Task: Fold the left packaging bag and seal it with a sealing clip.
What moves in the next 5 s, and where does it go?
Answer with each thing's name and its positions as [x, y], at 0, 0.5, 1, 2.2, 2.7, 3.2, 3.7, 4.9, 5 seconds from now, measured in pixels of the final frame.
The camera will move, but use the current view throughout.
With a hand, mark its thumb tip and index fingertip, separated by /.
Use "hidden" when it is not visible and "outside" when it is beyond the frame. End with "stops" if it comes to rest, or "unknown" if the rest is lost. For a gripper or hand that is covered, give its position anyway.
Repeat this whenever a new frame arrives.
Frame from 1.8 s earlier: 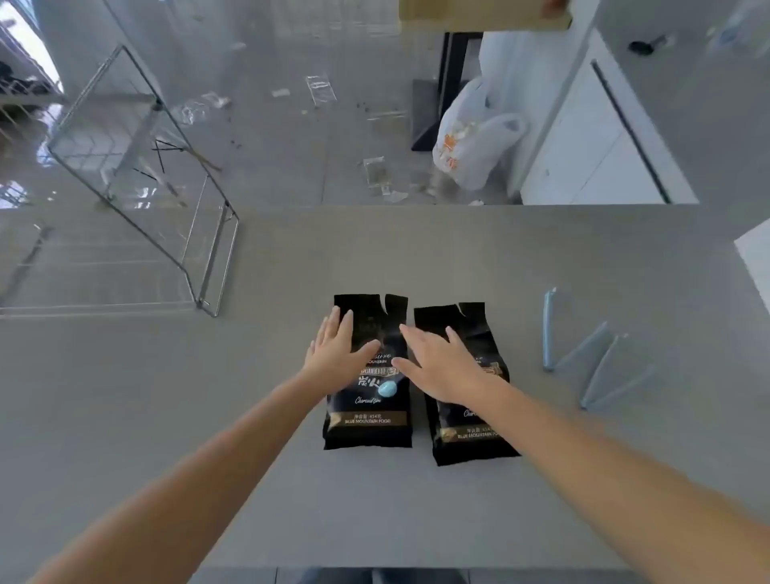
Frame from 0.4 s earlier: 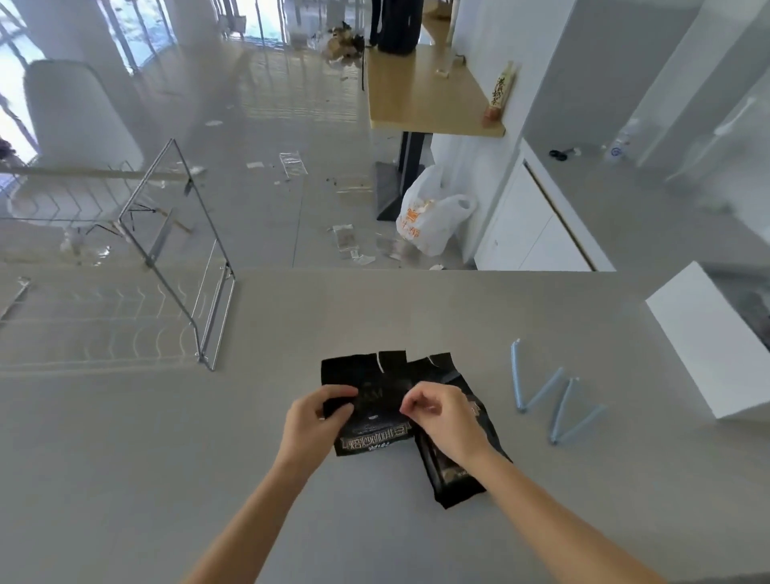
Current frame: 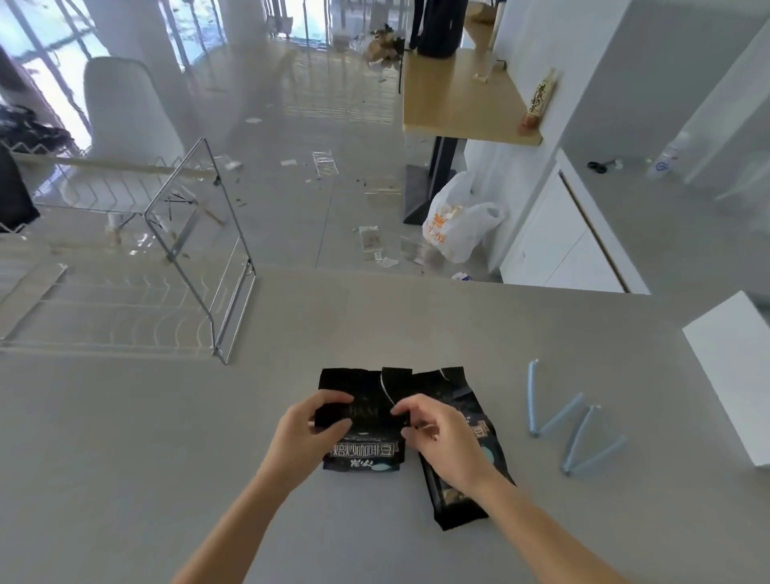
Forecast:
black coffee bag: [365, 421] [366, 451] [391, 454] [389, 460] [390, 468] [390, 469] [389, 466] [365, 475] [363, 475]
light blue sealing clip: [588, 447] [588, 447] [588, 447] [459, 422] [398, 444] [403, 441] [384, 440] [374, 445] [375, 446]
left hand: [347, 424]/[356, 401] [346, 453]/[352, 446] [382, 444]/[385, 438] [376, 449]/[378, 442] [377, 463]/[379, 451] [379, 461]/[380, 450] [377, 458]/[376, 442] [328, 436]/[346, 437] [332, 437]/[348, 442]
right hand: [401, 430]/[388, 417] [387, 451]/[389, 439] [416, 445]/[412, 445] [504, 455]/[503, 448] [446, 445]/[432, 418] [442, 449]/[426, 427] [417, 451]/[407, 429] [338, 447]/[342, 438] [339, 448]/[342, 439]

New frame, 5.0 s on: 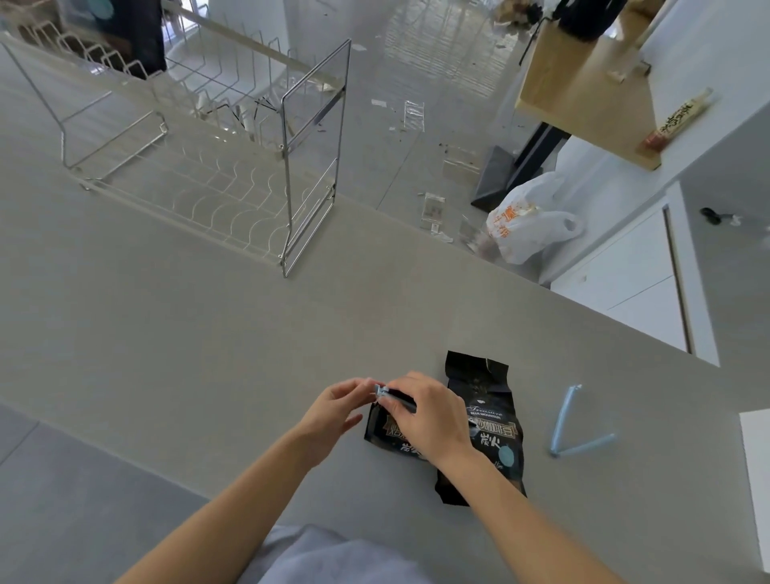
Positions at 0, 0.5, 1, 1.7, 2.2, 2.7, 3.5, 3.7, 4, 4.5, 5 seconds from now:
black coffee bag: [392, 426] [390, 431] [395, 432] [410, 432] [398, 431] [410, 437] [428, 442] [426, 442] [421, 435] [422, 439] [427, 446]
light blue sealing clip: [411, 405] [412, 410] [415, 413] [418, 421] [423, 434] [423, 425] [435, 431] [435, 432] [427, 426] [424, 432] [428, 438]
left hand: [374, 381]/[388, 391] [380, 384]/[384, 407] [390, 385]/[392, 403] [388, 397]/[386, 404] [391, 410]/[386, 421] [370, 395]/[374, 395] [467, 455]/[463, 446] [466, 450]/[459, 448] [459, 448]/[450, 445] [439, 451]/[444, 449] [443, 452]/[444, 446]
right hand: [379, 394]/[383, 386] [380, 401]/[385, 397] [390, 398]/[394, 399] [378, 370]/[393, 366] [385, 423]/[400, 427] [451, 404]/[445, 415] [471, 442]/[468, 436] [470, 439]/[470, 438] [462, 442]/[461, 440] [445, 446]/[447, 437] [433, 451]/[442, 433]

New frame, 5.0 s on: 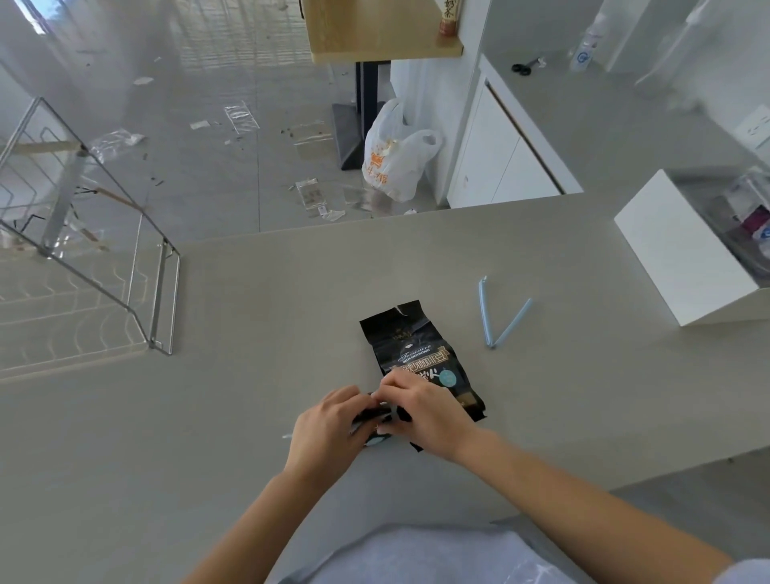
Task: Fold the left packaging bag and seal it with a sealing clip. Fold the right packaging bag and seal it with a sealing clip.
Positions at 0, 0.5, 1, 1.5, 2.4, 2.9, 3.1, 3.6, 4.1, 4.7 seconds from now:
black coffee bag: [367, 421] [369, 424] [335, 437] [338, 434] [354, 423] [324, 398] [256, 364] [193, 339] stops
black coffee bag: [421, 371] [421, 371] [421, 371] [421, 371] [421, 371] [421, 371] [421, 371] [421, 371] [421, 371] [402, 407]
light blue sealing clip: [351, 419] [352, 421] hidden hidden [350, 408] [318, 382] [254, 352] [187, 327] stops
left hand: [381, 418]/[380, 411] [378, 420]/[381, 413] [322, 431]/[328, 409] [332, 429]/[338, 411] [327, 423]/[333, 403] [301, 394]/[298, 389] [238, 368]/[234, 360] [177, 352]/[173, 346] [198, 400]/[196, 398] [378, 368]/[377, 372]
right hand: [377, 420]/[376, 401] [372, 418]/[380, 405] [314, 433]/[310, 413] [319, 421]/[313, 419] [394, 402]/[394, 397] [357, 375]/[353, 363] [294, 357]/[286, 338] [228, 332]/[219, 308] [345, 328]/[345, 310] [412, 363]/[425, 360]

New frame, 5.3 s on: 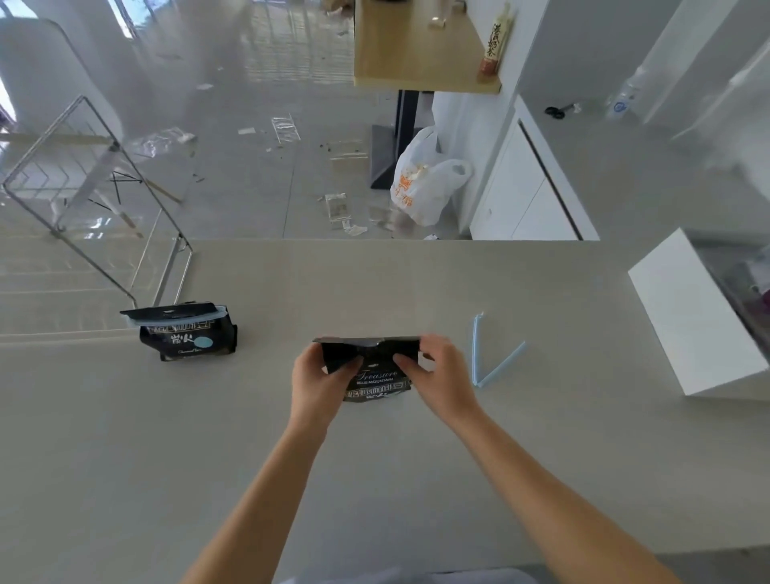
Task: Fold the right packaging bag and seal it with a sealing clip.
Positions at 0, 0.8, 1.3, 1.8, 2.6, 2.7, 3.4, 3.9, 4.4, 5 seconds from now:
black coffee bag: [373, 368] [372, 367] [372, 384] [377, 420] [379, 425] [378, 424] [378, 434] [377, 436] stops
light blue sealing clip: [490, 358] [490, 358] [490, 358] [490, 358] [457, 338] [445, 336] [395, 400] [383, 392] [373, 398] [370, 405]
left hand: [358, 361]/[356, 348] [355, 374]/[355, 350] [353, 375]/[355, 372] [373, 393]/[369, 388] [370, 393]/[367, 390] [370, 392]/[367, 389] [368, 402]/[368, 400] [369, 406]/[365, 401] [368, 410]/[366, 404] [367, 417]/[364, 409]
right hand: [396, 356]/[390, 347] [398, 378]/[399, 354] [390, 371]/[393, 368] [406, 386]/[408, 395] [468, 381]/[471, 377] [466, 380]/[469, 370] [444, 400]/[439, 401] [431, 403]/[432, 394] [421, 405]/[418, 393] [414, 415]/[409, 396]

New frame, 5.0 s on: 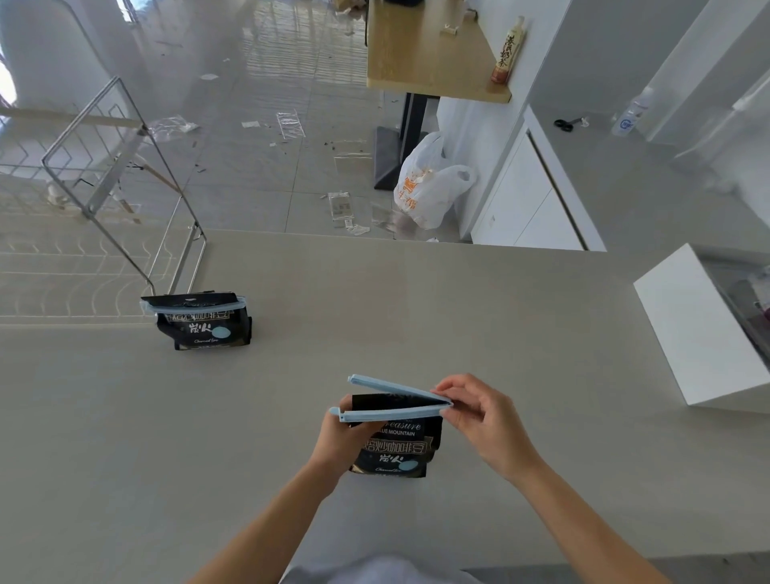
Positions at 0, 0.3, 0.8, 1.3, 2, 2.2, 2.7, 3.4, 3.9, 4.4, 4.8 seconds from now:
black coffee bag: [395, 437] [392, 441] [384, 445] [383, 446] [382, 450] [381, 448] [375, 453] [381, 445] [393, 452] stops
light blue sealing clip: [393, 402] [386, 411] [381, 411] [382, 411] [386, 416] [387, 414] [395, 427] [382, 422] [378, 426] stops
left hand: [389, 414]/[386, 406] [390, 415]/[391, 407] [376, 424]/[386, 419] [350, 419]/[367, 413] [344, 399]/[368, 411] [349, 398]/[363, 412] [360, 403]/[379, 411] [332, 390]/[354, 398] [430, 428]/[427, 421] [407, 420]/[403, 423] [416, 427]/[404, 421]
right hand: [438, 413]/[436, 394] [394, 426]/[399, 395] [355, 415]/[365, 405] [353, 413]/[381, 407] [353, 418]/[378, 410] [358, 405]/[362, 400] [361, 409]/[366, 418] [427, 372]/[412, 373] [427, 391]/[404, 405] [422, 389]/[395, 398] [421, 394]/[399, 412]

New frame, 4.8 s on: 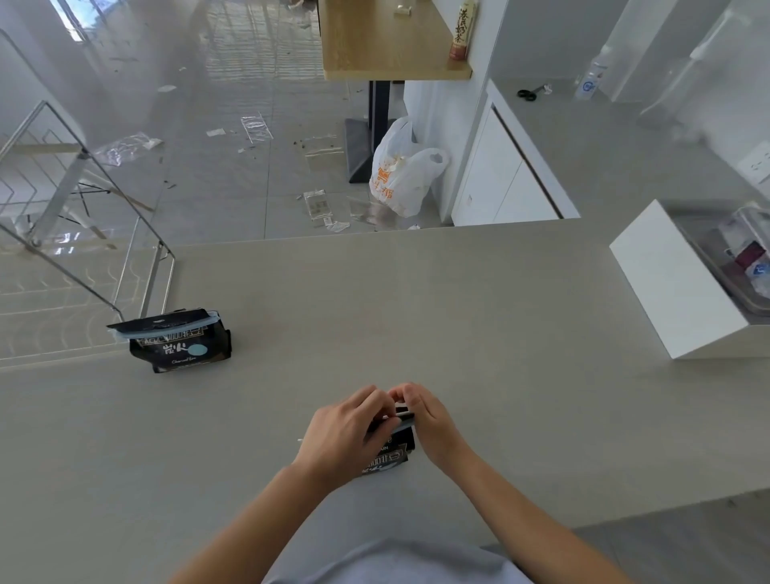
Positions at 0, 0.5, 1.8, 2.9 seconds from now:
black coffee bag: [379, 443] [379, 449] [356, 449] [236, 318]
light blue sealing clip: [361, 425] [362, 428] [356, 422] [225, 302]
left hand: [397, 419]/[386, 414] [404, 427]/[391, 429] [346, 432]/[357, 425] [215, 350]/[220, 329]
right hand: [403, 385]/[383, 405] [407, 391]/[386, 406] [325, 417]/[349, 417] [208, 292]/[221, 295]

